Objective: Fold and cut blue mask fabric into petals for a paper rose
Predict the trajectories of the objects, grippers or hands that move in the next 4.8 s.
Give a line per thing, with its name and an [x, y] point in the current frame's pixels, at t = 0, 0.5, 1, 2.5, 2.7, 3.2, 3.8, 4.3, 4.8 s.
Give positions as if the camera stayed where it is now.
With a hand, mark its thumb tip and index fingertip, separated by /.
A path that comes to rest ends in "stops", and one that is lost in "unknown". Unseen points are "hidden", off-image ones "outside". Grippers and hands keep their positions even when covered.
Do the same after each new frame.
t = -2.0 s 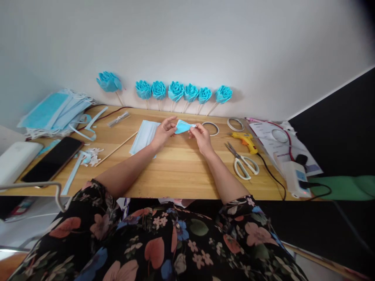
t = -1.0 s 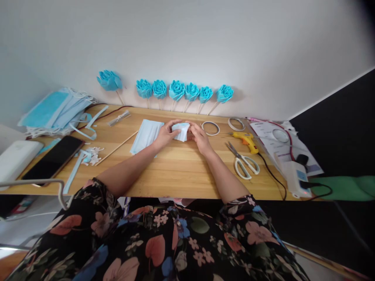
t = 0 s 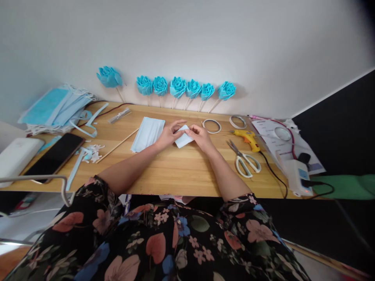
small stack of light blue mask fabric squares: [183, 137] [186, 129] [185, 129] [183, 130] [182, 129] [183, 128] [187, 129] stops
left hand: [186, 130]/[186, 121] [184, 126]/[188, 128] [183, 125]/[186, 129] [182, 122]/[185, 128] [179, 119]/[181, 127] [178, 119]/[183, 122] [184, 124]/[187, 127] [183, 124]/[190, 128] [185, 129]/[189, 127]
right hand: [186, 129]/[186, 132] [192, 123]/[192, 126] [192, 125]/[191, 123] [191, 125]/[191, 126] [191, 125]/[191, 126] [191, 125]/[192, 123] [194, 123]/[195, 121] stops

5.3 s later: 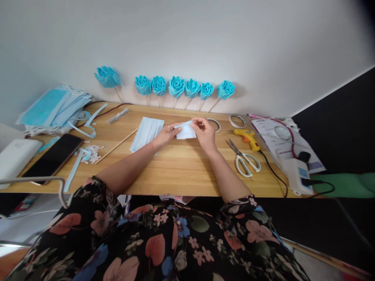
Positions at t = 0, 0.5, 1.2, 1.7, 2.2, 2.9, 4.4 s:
left hand: [184, 128]/[189, 125] [184, 127]/[188, 124] [182, 125]/[187, 121] [180, 123]/[184, 118] [179, 122]/[181, 117] [180, 122]/[182, 116] [182, 126]/[181, 115]

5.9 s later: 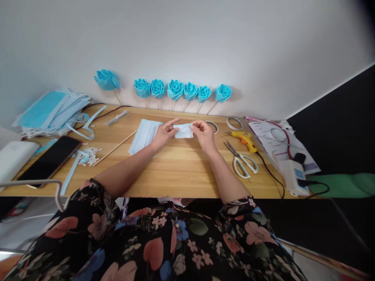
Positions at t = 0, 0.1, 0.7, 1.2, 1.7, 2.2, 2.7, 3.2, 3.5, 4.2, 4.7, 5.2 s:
left hand: [180, 129]/[181, 119] [181, 129]/[181, 119] [181, 128]/[182, 120] [179, 128]/[179, 120] [182, 130]/[181, 122] [183, 132]/[184, 126] [182, 129]/[183, 129] [180, 133]/[181, 127] [179, 131]/[178, 132] [180, 134]/[180, 123] [182, 133]/[179, 132] [183, 130]/[179, 133]
right hand: [190, 126]/[191, 125] [191, 126]/[191, 126] [187, 129]/[186, 130] [186, 137]/[188, 136] [186, 131]/[184, 125] [187, 130]/[185, 131] [184, 133]/[184, 120] [184, 136]/[182, 124] [185, 134]/[186, 135] [185, 134]/[186, 136] [183, 134]/[184, 134] [183, 133]/[184, 131]

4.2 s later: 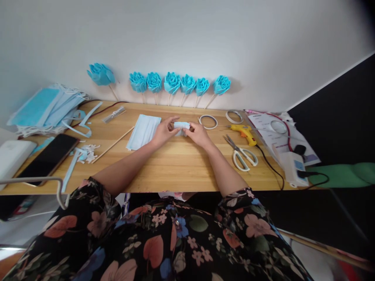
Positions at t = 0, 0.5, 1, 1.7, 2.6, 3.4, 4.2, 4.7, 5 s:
left hand: [179, 129]/[179, 118] [180, 128]/[178, 127] stops
right hand: [184, 129]/[185, 130] [182, 129]/[183, 129] [182, 128]/[183, 126] [183, 128]/[182, 127] [184, 125]/[183, 122] [184, 125]/[185, 125] stops

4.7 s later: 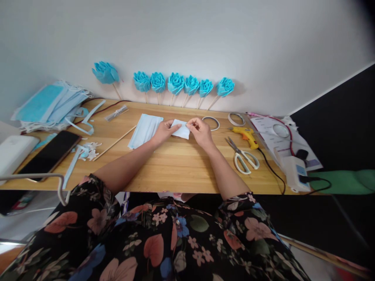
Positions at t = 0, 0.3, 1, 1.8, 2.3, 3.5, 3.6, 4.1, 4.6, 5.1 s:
right hand: [187, 125]/[188, 126] [187, 124]/[187, 124] [186, 125]/[187, 126] [197, 118]/[197, 121] [190, 125]/[192, 126] [189, 122]/[188, 124] stops

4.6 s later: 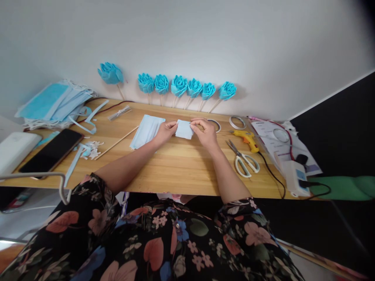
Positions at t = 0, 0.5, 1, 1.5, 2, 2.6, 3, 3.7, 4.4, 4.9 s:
left hand: [183, 124]/[179, 132] [181, 123]/[180, 130] [181, 120]/[179, 129] [182, 121]/[180, 130] [183, 123]/[183, 124] [184, 130]/[183, 125] [183, 133]/[186, 122] [187, 129]/[182, 110] [184, 133]/[185, 123] [182, 123]/[180, 125]
right hand: [191, 125]/[190, 127] [192, 125]/[190, 127] [199, 121]/[200, 121] [192, 125]/[191, 125] [191, 126]/[190, 122] [187, 132]/[186, 120] [186, 134]/[184, 121] [185, 130]/[187, 130] [186, 132]/[188, 130] [189, 125]/[187, 126]

